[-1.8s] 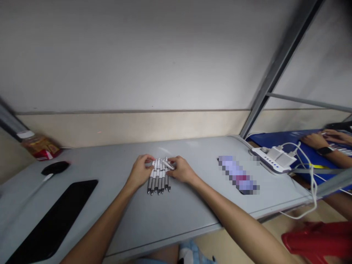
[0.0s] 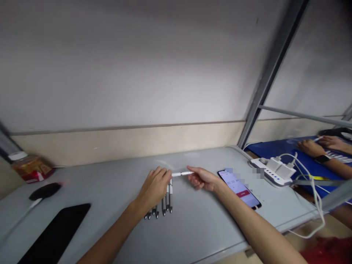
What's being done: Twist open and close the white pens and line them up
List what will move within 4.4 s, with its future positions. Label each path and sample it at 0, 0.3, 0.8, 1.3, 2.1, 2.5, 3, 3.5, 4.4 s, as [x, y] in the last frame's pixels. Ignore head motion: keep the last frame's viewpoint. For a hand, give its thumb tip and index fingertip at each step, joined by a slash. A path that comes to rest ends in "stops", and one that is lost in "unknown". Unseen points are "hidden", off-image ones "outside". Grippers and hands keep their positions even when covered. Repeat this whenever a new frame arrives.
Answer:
white pen with grey grip: [176, 175] [174, 178] [174, 182] [173, 184] [175, 182] [178, 175] [179, 171] [178, 174] [174, 182]
left hand: [171, 178]/[170, 182] [164, 181]/[167, 186] [173, 185]/[174, 185] [169, 184]/[170, 191] [170, 183]/[170, 189] [169, 181]/[175, 178] [167, 179]/[172, 175] [167, 180]/[172, 177] [170, 182]/[172, 184]
right hand: [186, 167]/[189, 179] [183, 174]/[187, 181] [180, 184]/[178, 186] [178, 185]/[176, 186] [183, 183]/[178, 182] [184, 177]/[183, 176] [186, 171]/[183, 170] [184, 176]/[180, 174] [179, 183]/[173, 180]

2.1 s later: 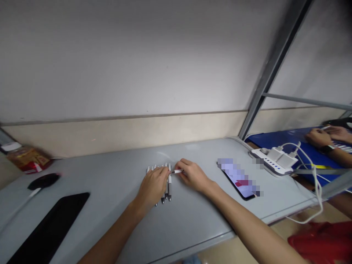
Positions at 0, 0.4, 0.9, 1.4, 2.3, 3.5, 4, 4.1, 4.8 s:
white pen with grey grip: [173, 172] [176, 165] [177, 161] [176, 164] [172, 172] [173, 169] [173, 169] [172, 169] [172, 174]
left hand: [168, 173]/[169, 179] [166, 171]/[173, 168] [165, 168]/[170, 165] [165, 170]/[170, 168] [168, 172]/[170, 174] [164, 166]/[165, 175] [166, 169]/[167, 174] [167, 171]/[168, 172] [166, 173]/[169, 178]
right hand: [181, 173]/[176, 172] [182, 167]/[181, 166] [184, 161]/[181, 160] [182, 166]/[178, 164] [177, 173]/[172, 170] [178, 169]/[176, 169] [178, 170]/[175, 170] [178, 170]/[176, 170] [175, 176]/[177, 181]

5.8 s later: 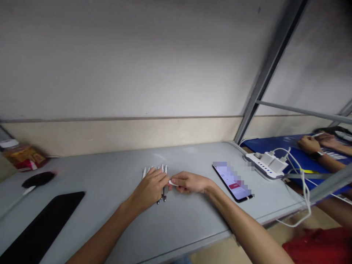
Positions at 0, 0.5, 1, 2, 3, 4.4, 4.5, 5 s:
white pen with grey grip: [171, 183] [172, 174] [194, 166] [194, 167] [194, 165] [201, 183] hidden hidden
white pen with grey grip: [166, 188] [166, 188] [166, 188] [163, 184] [165, 184] [164, 167] stops
left hand: [162, 180]/[164, 189] [166, 177]/[168, 176] [170, 185]/[174, 177] [163, 188]/[168, 183] [168, 187]/[170, 186] [158, 173]/[162, 172] stops
right hand: [171, 181]/[172, 190] [176, 174]/[177, 172] [193, 150]/[192, 146] [192, 151]/[191, 149] [191, 151]/[192, 149] [190, 164]/[188, 157] [181, 168]/[179, 155] [177, 163]/[178, 175]

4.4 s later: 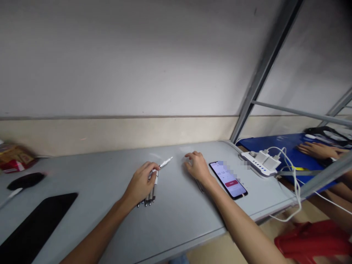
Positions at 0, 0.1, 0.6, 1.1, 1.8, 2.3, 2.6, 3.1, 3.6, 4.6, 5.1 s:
white pen with grey grip: [161, 166] [162, 167] [161, 169] [163, 169] [162, 170] [163, 173] [164, 172] [170, 163] [163, 171] [163, 168] [162, 168]
left hand: [155, 173]/[159, 172] [157, 173]/[160, 173] [157, 171]/[159, 173] [150, 173]/[154, 177] [158, 173]/[159, 174] [159, 174]/[160, 177] [159, 174]/[161, 177] [155, 172]/[161, 170] [160, 175]/[162, 174] [157, 172]/[159, 173] [157, 172]/[158, 173]
right hand: [187, 163]/[185, 157] [178, 167]/[176, 154] [174, 163]/[174, 174] [171, 170]/[169, 166] [173, 169]/[172, 168] [173, 173]/[170, 173] [177, 171]/[171, 171] [184, 161]/[179, 159] [174, 171]/[168, 169] [175, 169]/[175, 166] [174, 173]/[175, 163]

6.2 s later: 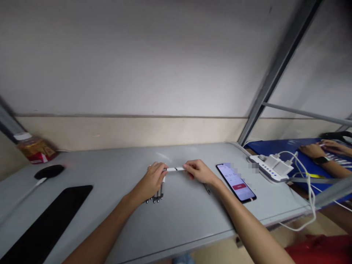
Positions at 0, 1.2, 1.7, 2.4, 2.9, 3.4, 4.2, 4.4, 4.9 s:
white pen with grey grip: [170, 169] [174, 167] [173, 166] [206, 164] [206, 163] [205, 162] [202, 175] [202, 177] [207, 180]
white pen with grey grip: [163, 183] [163, 183] [163, 183] [163, 183] [166, 180] [169, 180] [168, 177] [168, 175] [172, 172]
left hand: [166, 171]/[169, 173] [165, 169]/[166, 172] [159, 169]/[161, 175] [164, 176]/[165, 175] [169, 178]/[169, 176] [171, 180]/[172, 180] [171, 179]/[171, 180] [170, 177]/[170, 179] [170, 174]/[172, 177]
right hand: [184, 167]/[185, 174] [183, 164]/[186, 173] [181, 163]/[185, 174] [202, 148]/[202, 146] [200, 148]/[199, 146] [200, 148]/[198, 147] [193, 161]/[193, 161] [193, 166]/[193, 163] [190, 161]/[189, 153]

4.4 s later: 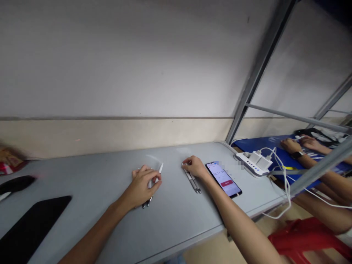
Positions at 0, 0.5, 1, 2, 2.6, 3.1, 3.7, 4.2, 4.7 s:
white pen with grey grip: [157, 178] [161, 175] [161, 173] [158, 173] [159, 172] [161, 171] [164, 167] [164, 168] [160, 172]
left hand: [160, 181]/[160, 182] [160, 178]/[162, 180] [159, 176]/[161, 173] [150, 175]/[153, 180] [157, 175]/[157, 176] [156, 174]/[157, 177] [155, 174]/[160, 170] [153, 174]/[158, 172] [156, 175]/[158, 178]
right hand: [184, 167]/[183, 164] [180, 162]/[178, 155] [173, 164]/[174, 171] [170, 171]/[170, 174] [172, 168]/[172, 174] [170, 174]/[169, 168] [178, 167]/[173, 166] [178, 166]/[173, 164] [169, 172]/[167, 170]

